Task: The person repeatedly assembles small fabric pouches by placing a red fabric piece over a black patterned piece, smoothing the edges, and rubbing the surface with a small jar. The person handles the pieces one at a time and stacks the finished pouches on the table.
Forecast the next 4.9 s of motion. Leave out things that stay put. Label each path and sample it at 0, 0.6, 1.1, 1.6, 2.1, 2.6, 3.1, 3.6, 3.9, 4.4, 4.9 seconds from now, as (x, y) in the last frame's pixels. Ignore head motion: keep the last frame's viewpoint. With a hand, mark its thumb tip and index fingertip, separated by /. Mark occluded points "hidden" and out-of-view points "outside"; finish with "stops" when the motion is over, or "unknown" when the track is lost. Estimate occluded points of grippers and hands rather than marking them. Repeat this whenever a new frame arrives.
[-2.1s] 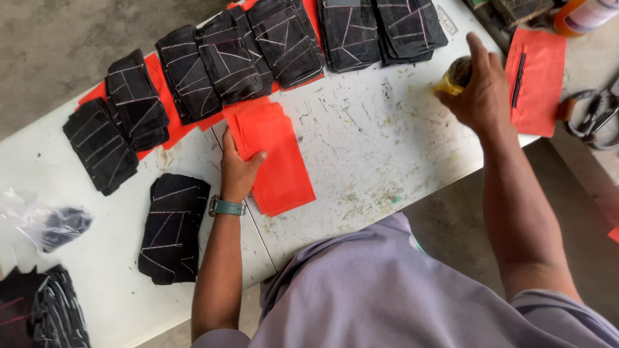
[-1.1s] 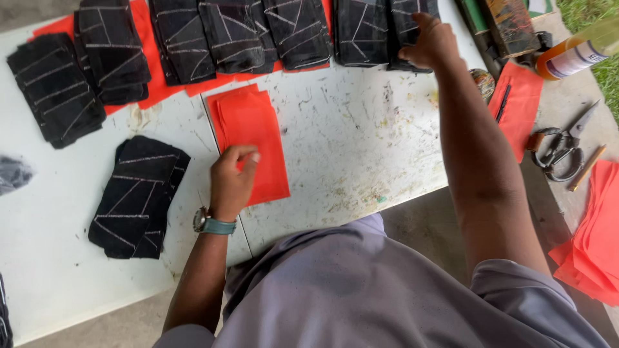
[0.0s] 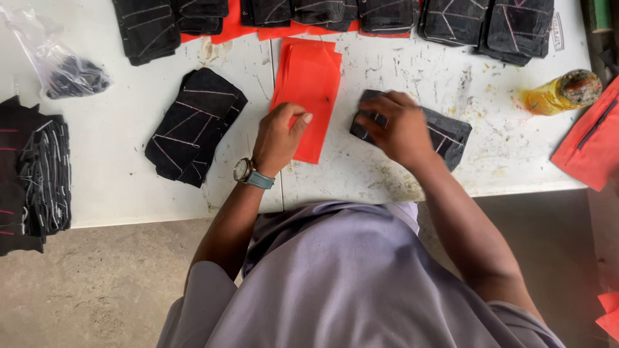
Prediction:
black patterned piece with pink stitching: (418, 130) (410, 125) (410, 125) (410, 125) (410, 103) (399, 106) (395, 108) (402, 109) (400, 106) (399, 112) (422, 91)
left hand: (309, 120)/(296, 118) (313, 137)/(305, 123) (312, 156)/(309, 152) (322, 128)/(318, 118) (390, 121)/(389, 87) (386, 123)/(391, 94) (381, 123)/(385, 95) (387, 127)/(391, 104) (385, 126)/(390, 104) (383, 130)/(387, 106) (341, 131)/(332, 105)
right hand: (364, 123)/(367, 109) (502, 224)/(509, 214) (452, 192)/(467, 159) (422, 144)/(430, 116) (455, 111)/(448, 103) (443, 116)/(434, 101) (448, 112)/(454, 93) (531, 110)/(537, 121) (519, 173)/(530, 157) (460, 154)/(502, 104) (439, 121)/(493, 75)

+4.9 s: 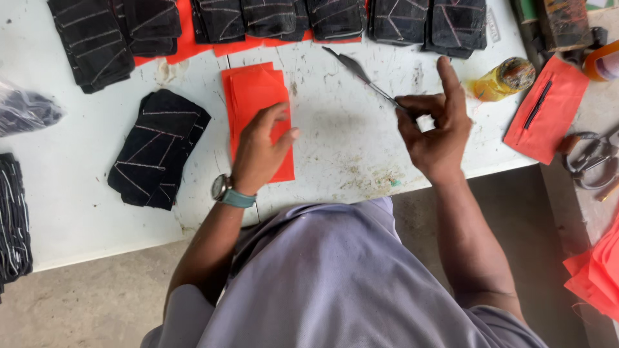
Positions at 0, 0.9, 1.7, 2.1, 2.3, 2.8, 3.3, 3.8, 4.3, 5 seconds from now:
black patterned piece with pink stitching: (372, 85) (375, 134) (375, 134) (375, 134) (375, 134) (375, 134) (375, 134) (375, 134) (375, 134) hidden
single red fabric piece: (259, 104) (257, 114) (252, 117) (257, 120) (261, 112) (371, 67) (442, 63) (409, 105) (380, 118) (371, 135)
stack of red fabric pieces: (255, 111) (255, 111) (248, 118) (237, 113) (242, 106) (253, 104) stops
left hand: (301, 133)/(288, 107) (268, 151)/(267, 147) (227, 60)/(221, 62) (237, 68)/(232, 63) (228, 71)/(216, 49) (271, 125)/(271, 99) (326, 115)/(373, 127) (353, 111)/(356, 99) (332, 131)/(328, 113) (325, 151)/(305, 117)
right hand: (395, 113)/(437, 63) (303, 149)/(289, 120) (259, 75)/(253, 52) (274, 77)/(281, 68) (301, 82)/(308, 76) (421, 55)/(419, 48) (483, 52)/(488, 51) (511, 117)/(475, 82) (429, 136)/(448, 98) (418, 152)/(437, 122)

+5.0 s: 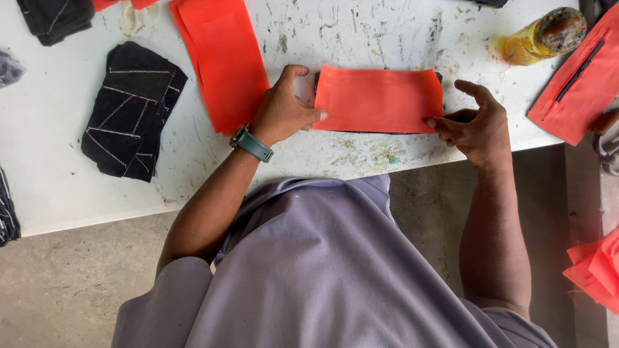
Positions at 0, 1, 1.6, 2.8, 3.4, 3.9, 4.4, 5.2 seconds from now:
single red fabric piece: (377, 100) (378, 100) (386, 102) (389, 88) (382, 90) stops
left hand: (323, 115)/(302, 72) (322, 117)/(308, 76) (326, 124)/(295, 49) (362, 146)/(364, 114) (419, 165)/(436, 124) (420, 136)/(404, 137) (429, 118)/(460, 154) (313, 96)/(332, 99)
right hand: (430, 120)/(457, 85) (429, 123)/(462, 84) (432, 129)/(484, 89) (386, 158)/(393, 115) (443, 151)/(478, 112) (529, 141)/(547, 115) (464, 173)/(500, 138) (498, 191)/(538, 149)

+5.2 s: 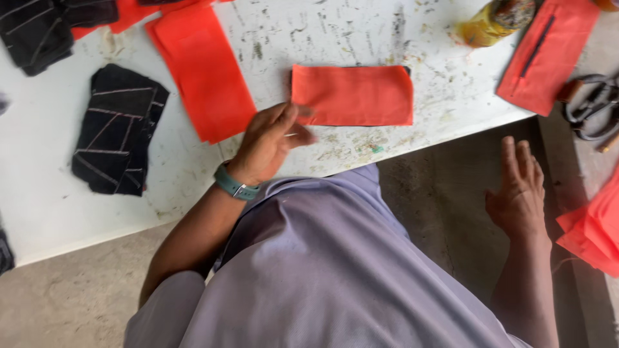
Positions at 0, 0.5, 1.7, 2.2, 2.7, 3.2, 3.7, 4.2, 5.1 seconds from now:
single red fabric piece: (352, 96) (352, 96) (352, 96) (352, 96) (354, 108) (361, 106) (351, 109) stops
left hand: (296, 113)/(315, 114) (360, 143)/(370, 130) (366, 122)/(401, 141) (289, 86)/(300, 84) (301, 85)/(295, 77) (350, 84)/(351, 71) (329, 88)/(323, 72) (330, 81)/(317, 63) (299, 86)/(288, 69)
right hand: (485, 186)/(515, 140) (431, 150)/(436, 118) (413, 143)/(421, 139) (473, 183)/(481, 184) (403, 95)/(421, 41) (402, 94)/(418, 32) (371, 82)/(374, 46) (371, 77)/(376, 35) (339, 120)/(325, 84)

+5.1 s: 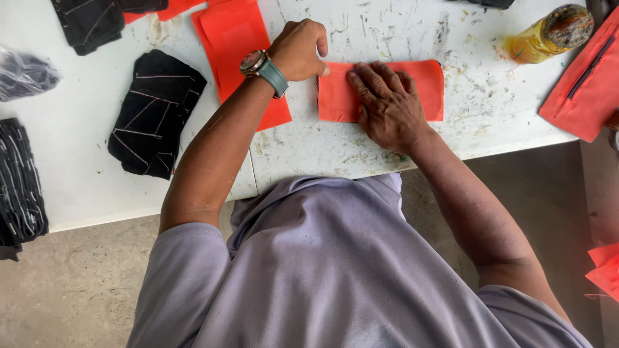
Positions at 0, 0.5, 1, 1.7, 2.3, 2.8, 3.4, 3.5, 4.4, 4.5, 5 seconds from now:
small yellow jar: (551, 35) (551, 35) (551, 35) (551, 35) (551, 35) (551, 35) (452, 22) (465, 10) (514, 45) (487, 61) (504, 2)
single red fabric piece: (381, 91) (379, 84) (372, 82) (361, 79) (365, 75) (374, 69) (383, 71) (383, 72) (397, 67) (404, 66) (413, 67)
left hand: (326, 73)/(317, 55) (318, 75)/(294, 63) (315, 69)/(299, 60) (389, 92)/(383, 88) (412, 90)/(414, 62) (434, 101)/(446, 61) (376, 104)/(385, 76) (377, 105)/(386, 75) (371, 100)/(379, 62) (359, 112)/(376, 66) (360, 120)/(384, 71)
right hand: (362, 108)/(352, 71) (355, 109)/(339, 71) (347, 131)/(338, 104) (418, 52)/(436, 34) (429, 47)/(437, 36) (525, 55)/(613, 10) (435, 37)/outside (430, 39)/outside (475, 67)/(542, 19) (448, 94)/(506, 39) (470, 33)/outside

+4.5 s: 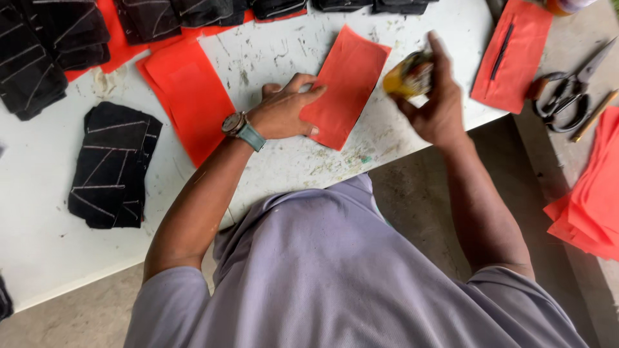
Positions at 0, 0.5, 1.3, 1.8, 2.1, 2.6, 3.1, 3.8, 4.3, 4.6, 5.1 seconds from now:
small yellow jar: (410, 76) (412, 22) (356, 123) (451, 16) (397, 89) (367, 99) (384, 91) (389, 97) (413, 27) (350, 100) (386, 25)
single red fabric piece: (344, 87) (351, 87) (349, 81) (327, 84) (320, 80) (319, 77) (319, 82) (348, 79) (345, 83) (348, 79) (355, 102)
left hand: (315, 134)/(322, 88) (318, 141)/(329, 92) (315, 143)/(324, 90) (340, 124)/(323, 98) (331, 114)/(332, 93) (332, 116)/(334, 91) (332, 115)/(335, 91) (308, 125)/(313, 86) (306, 129)/(315, 90) (306, 130)/(315, 92) (318, 146)/(327, 111)
right hand: (391, 104)/(427, 50) (398, 46)/(414, 3) (356, 136)/(355, 98) (423, 43)/outside (379, 111)/(408, 58) (361, 121)/(371, 80) (374, 104)/(387, 63) (370, 113)/(399, 59) (386, 55)/(412, 4) (356, 114)/(353, 73) (373, 54)/(375, 10)

